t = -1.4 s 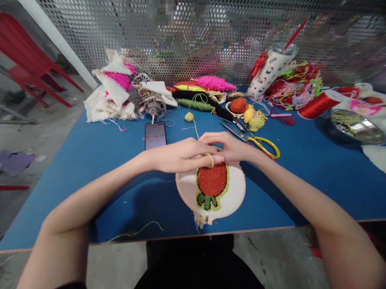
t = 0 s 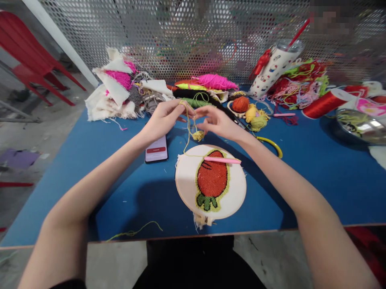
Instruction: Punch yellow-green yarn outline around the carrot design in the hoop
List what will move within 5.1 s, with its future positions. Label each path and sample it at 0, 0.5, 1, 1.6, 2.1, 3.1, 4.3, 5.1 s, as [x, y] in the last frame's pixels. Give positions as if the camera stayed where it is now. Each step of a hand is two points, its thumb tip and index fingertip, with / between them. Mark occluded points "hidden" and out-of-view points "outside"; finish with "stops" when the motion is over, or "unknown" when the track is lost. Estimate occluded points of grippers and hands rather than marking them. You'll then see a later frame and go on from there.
small yellow-green yarn ball with loose strand: [198, 136] [217, 125] [206, 127] [204, 137] [202, 137] [186, 121] [193, 126] [201, 129]
left hand: [191, 104]/[193, 118] [135, 75]/[147, 95] [202, 131]/[202, 128] [166, 84]/[169, 102] [194, 119]/[194, 128] [200, 134]/[200, 142] [200, 127]/[200, 133] [188, 118]/[191, 124]
right hand: [196, 127]/[194, 115] [210, 106]/[213, 112] [207, 99]/[195, 109] [214, 108]/[217, 113] [201, 108]/[197, 108] [195, 104]/[195, 105] [197, 99]/[195, 100] [201, 130]/[199, 120]

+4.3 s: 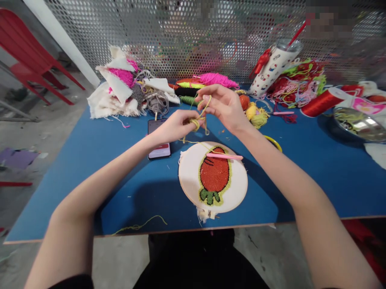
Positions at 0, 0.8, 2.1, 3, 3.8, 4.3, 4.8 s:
pink punch needle: [224, 157] [224, 157] [224, 157] [224, 157] [226, 155] [226, 155] [232, 149]
small yellow-green yarn ball with loose strand: [197, 122] [203, 126] [200, 117] [206, 126] [211, 131] [205, 124] [205, 124]
left hand: [203, 124]/[203, 129] [191, 114]/[194, 120] unknown
right hand: [201, 95]/[198, 97] [203, 127]/[201, 117] [198, 117]/[195, 107] [236, 149]/[235, 148] [236, 158]/[233, 155] [251, 145]/[246, 171] [224, 151]/[221, 149]

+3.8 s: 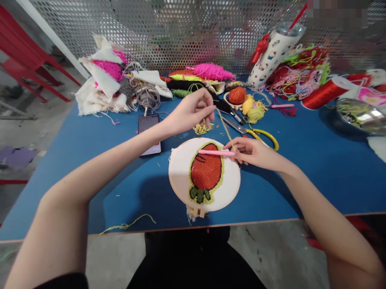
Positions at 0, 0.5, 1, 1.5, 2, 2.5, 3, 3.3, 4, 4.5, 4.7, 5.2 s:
embroidery hoop with carrot design: [204, 175] [204, 175] [207, 172] [203, 164] stops
pink punch needle: [217, 153] [217, 152] [223, 146] [213, 146] [238, 135] [239, 135] [225, 143] [217, 143] [240, 134] [230, 139] [240, 134] [228, 144]
small yellow-green yarn ball with loose strand: [202, 127] [197, 119] stops
left hand: [213, 109]/[214, 111] [188, 147]/[183, 141] [189, 162]/[183, 143] [182, 154]/[189, 147] [179, 153]/[190, 147] [181, 152]/[191, 147] [179, 155]/[190, 145] [180, 156]/[191, 148] stops
right hand: [228, 156]/[225, 152] [242, 142]/[238, 169] [214, 148]/[211, 146] [199, 146]/[200, 146] [217, 136]/[216, 140] [219, 136]/[220, 141] [204, 144]/[203, 144] [200, 144]/[200, 148] [220, 134]/[220, 142] [209, 141]/[209, 146] [220, 135]/[220, 143] [205, 145]/[206, 149]

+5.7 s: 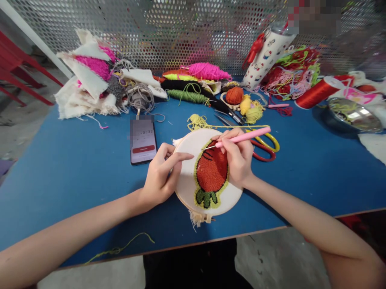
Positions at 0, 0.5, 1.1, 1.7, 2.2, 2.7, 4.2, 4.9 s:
pink punch needle: [243, 137] [232, 148] [217, 154] [242, 139] [216, 154] [240, 138] [239, 141] [237, 146]
left hand: [179, 162]/[193, 158] [179, 164]/[194, 160] [179, 165]/[193, 166] stops
right hand: [223, 140]/[220, 146] [208, 151]/[208, 154] [200, 154]/[201, 157] [220, 141]/[220, 151] [198, 156]/[200, 159] [219, 140]/[218, 150] [218, 143]/[218, 154] [213, 148]/[213, 155]

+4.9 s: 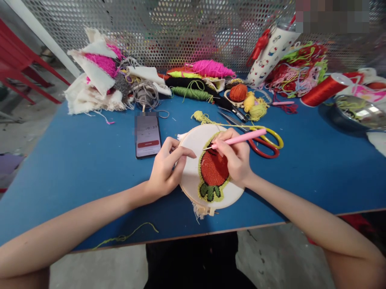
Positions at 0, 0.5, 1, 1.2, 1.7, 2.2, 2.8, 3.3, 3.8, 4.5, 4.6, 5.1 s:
pink punch needle: [239, 139] [242, 136] [220, 155] [238, 142] [243, 136] [231, 154] [236, 145] [243, 138] [217, 157] [241, 138] [239, 139] [218, 160]
right hand: [216, 141]/[216, 149] [219, 139]/[219, 149] [201, 153]/[203, 159] [214, 144]/[214, 151] [221, 138]/[221, 148] [206, 155]/[208, 159] [211, 148]/[212, 154] [220, 141]/[220, 151] [199, 156]/[200, 161] [218, 141]/[218, 150] [217, 142]/[218, 151] [198, 159]/[198, 164]

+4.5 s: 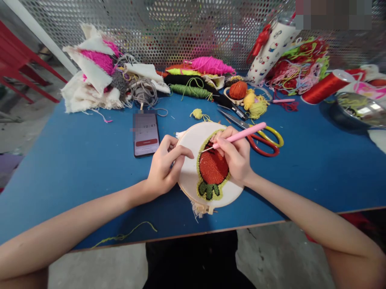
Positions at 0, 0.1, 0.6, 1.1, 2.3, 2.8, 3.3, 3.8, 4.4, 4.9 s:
embroidery hoop with carrot design: [212, 165] [212, 165] [212, 165] [212, 165] [212, 165] [215, 158] [216, 157] [216, 157] [214, 161] [211, 160]
pink punch needle: [240, 136] [238, 137] [217, 158] [239, 137] [220, 153] [230, 138] [227, 136] [237, 143] [225, 147] [249, 134]
left hand: [182, 154]/[193, 158] [182, 155]/[193, 158] [182, 156]/[193, 160] [181, 155]/[193, 160] [184, 151]/[186, 138] [190, 152]/[182, 133] [191, 154]/[184, 140] [186, 154]/[183, 131] stops
right hand: [217, 139]/[217, 149] [216, 140]/[217, 149] [196, 157]/[197, 162] [216, 142]/[216, 149] [199, 153]/[200, 159] [210, 140]/[209, 145] [209, 138]/[211, 145] [212, 140]/[215, 147] [203, 146]/[205, 150] [226, 133]/[225, 144]

